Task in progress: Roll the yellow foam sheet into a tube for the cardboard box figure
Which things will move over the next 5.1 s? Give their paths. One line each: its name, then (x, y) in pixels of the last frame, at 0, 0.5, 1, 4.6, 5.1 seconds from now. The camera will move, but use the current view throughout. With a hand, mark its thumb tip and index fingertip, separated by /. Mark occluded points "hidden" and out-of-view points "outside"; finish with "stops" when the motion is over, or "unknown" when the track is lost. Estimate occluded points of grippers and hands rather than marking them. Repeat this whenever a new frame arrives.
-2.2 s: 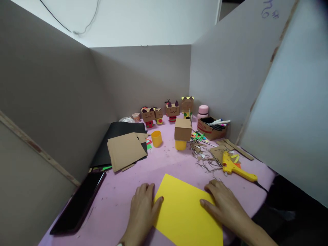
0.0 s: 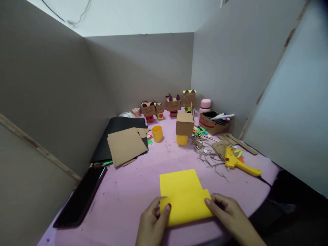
yellow foam sheet: (183, 200) (184, 194) (181, 188) (190, 195) (181, 182)
left hand: (171, 203)/(171, 200) (159, 197)/(169, 188) (163, 189)/(170, 190) unknown
right hand: (205, 198)/(215, 212) (200, 188)/(207, 198) (198, 178)/(192, 178) (196, 175)/(197, 188) (201, 166)/(199, 176)

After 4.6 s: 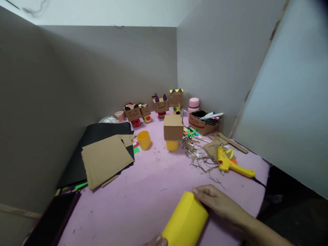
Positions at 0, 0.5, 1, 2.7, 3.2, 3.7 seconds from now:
yellow foam sheet: (186, 221) (173, 207) (162, 181) (159, 165) (161, 165) (163, 166)
right hand: (191, 193)/(193, 208) (195, 182)/(194, 194) (179, 165)/(175, 172) (180, 159)/(174, 164) (181, 155)/(177, 161) (181, 157)/(179, 164)

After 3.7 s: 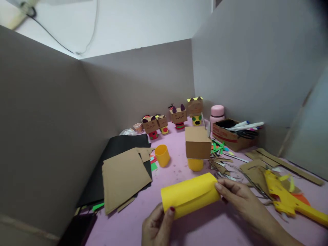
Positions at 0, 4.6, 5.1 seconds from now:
yellow foam sheet: (190, 195) (204, 196) (187, 198)
right hand: (214, 184)/(212, 193) (241, 218)/(226, 200) (215, 193)/(216, 204)

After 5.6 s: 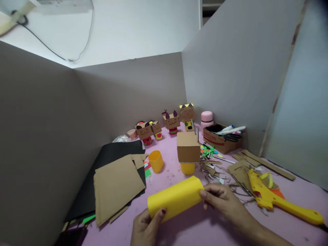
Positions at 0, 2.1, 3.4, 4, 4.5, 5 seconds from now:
yellow foam sheet: (176, 198) (185, 202) (169, 195) (181, 210) (188, 214) (179, 203)
left hand: (164, 205)/(165, 210) (147, 214)/(151, 209) (151, 202)/(149, 197) (162, 205)/(161, 203) (163, 204)/(169, 209) (159, 201)/(165, 203)
right hand: (198, 190)/(198, 202) (203, 187)/(203, 198) (214, 182)/(207, 188) (210, 203)/(200, 186) (204, 206)/(190, 205) (205, 192)/(196, 181)

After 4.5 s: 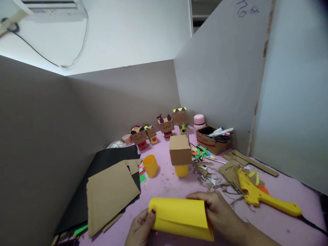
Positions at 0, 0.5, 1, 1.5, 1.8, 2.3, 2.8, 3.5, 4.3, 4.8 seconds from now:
yellow foam sheet: (180, 217) (172, 206) (168, 201) (171, 201) (172, 201) (173, 203) (171, 206) stops
left hand: (157, 208)/(163, 213) (152, 205)/(159, 207) (152, 206)/(156, 206) (155, 208)/(158, 224) (154, 209)/(158, 224) (155, 208)/(160, 210) (157, 210)/(163, 208) (161, 211)/(162, 223) (160, 214)/(163, 223) (159, 212)/(165, 213)
right hand: (196, 207)/(183, 207) (197, 194)/(188, 184) (190, 199)/(187, 206) (192, 194)/(193, 203) (192, 194)/(192, 202) (192, 194)/(196, 207) (190, 196)/(195, 209) (187, 202)/(188, 210) (189, 199)/(193, 209) (189, 194)/(194, 204)

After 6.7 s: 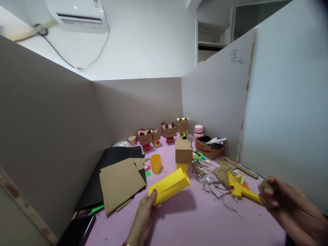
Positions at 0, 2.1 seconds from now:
yellow hot glue gun: (242, 190) (254, 183)
right hand: (272, 182)/(264, 187) (238, 187)/(238, 185)

